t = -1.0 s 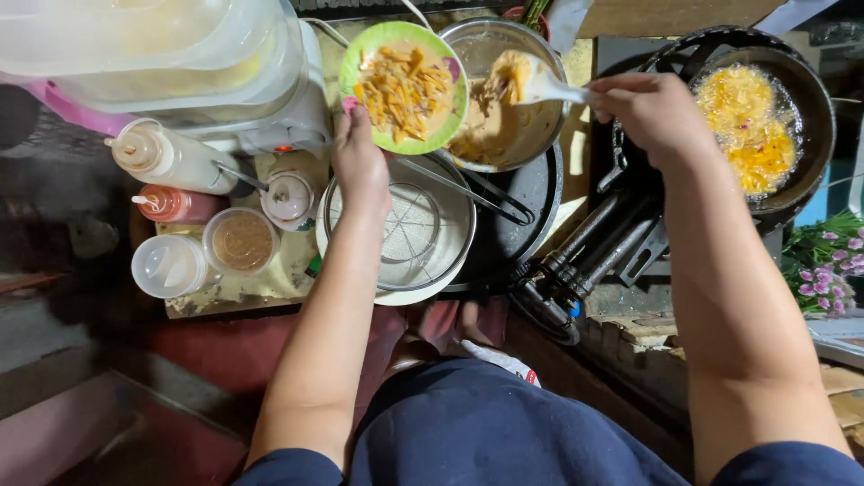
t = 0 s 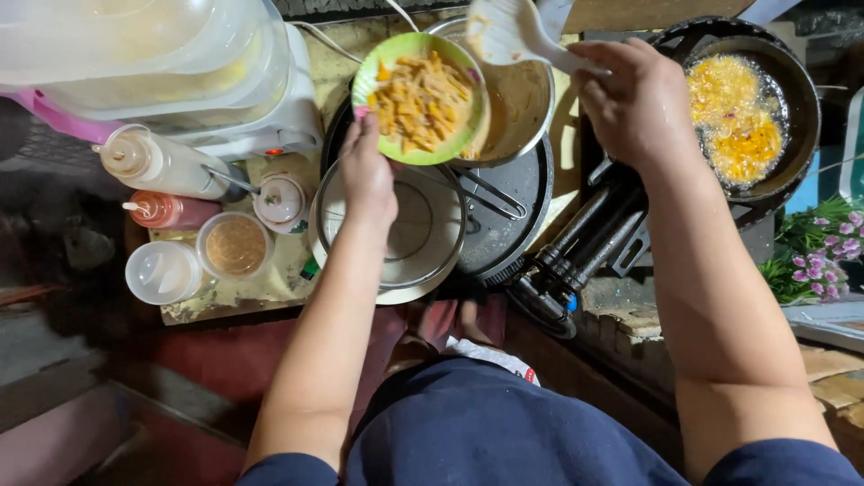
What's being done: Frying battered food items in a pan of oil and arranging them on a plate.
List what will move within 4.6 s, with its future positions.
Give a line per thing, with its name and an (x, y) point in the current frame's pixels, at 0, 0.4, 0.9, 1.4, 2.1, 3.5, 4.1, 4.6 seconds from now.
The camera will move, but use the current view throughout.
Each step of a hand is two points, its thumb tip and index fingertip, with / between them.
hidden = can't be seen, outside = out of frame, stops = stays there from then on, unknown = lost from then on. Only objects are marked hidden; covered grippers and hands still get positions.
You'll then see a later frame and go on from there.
green plate of battered strips: (419, 99) (424, 75) (437, 84) (405, 66) (451, 107) (339, 199) (323, 208) (312, 193)
white plastic rice paddle: (527, 38) (520, 111) (491, 117) (462, 123) (496, 75) (493, 113) stops
metal tongs: (467, 190) (467, 190) (467, 190) (467, 190) (467, 190) (467, 190) (459, 176) (555, 239)
left hand: (369, 114)/(378, 104) (371, 86)/(385, 83) (387, 90)/(402, 89) (353, 87)/(370, 84) (397, 119)/(406, 108) (284, 217)/(293, 192) (267, 233)/(275, 204) (268, 222)/(252, 178)
right hand: (577, 79)/(573, 51) (527, 102)/(557, 97) (489, 137)/(506, 138) (506, 114)/(490, 112) (565, 84)/(532, 63) (489, 215)/(492, 175) (480, 212)/(483, 188) (542, 292)/(536, 267)

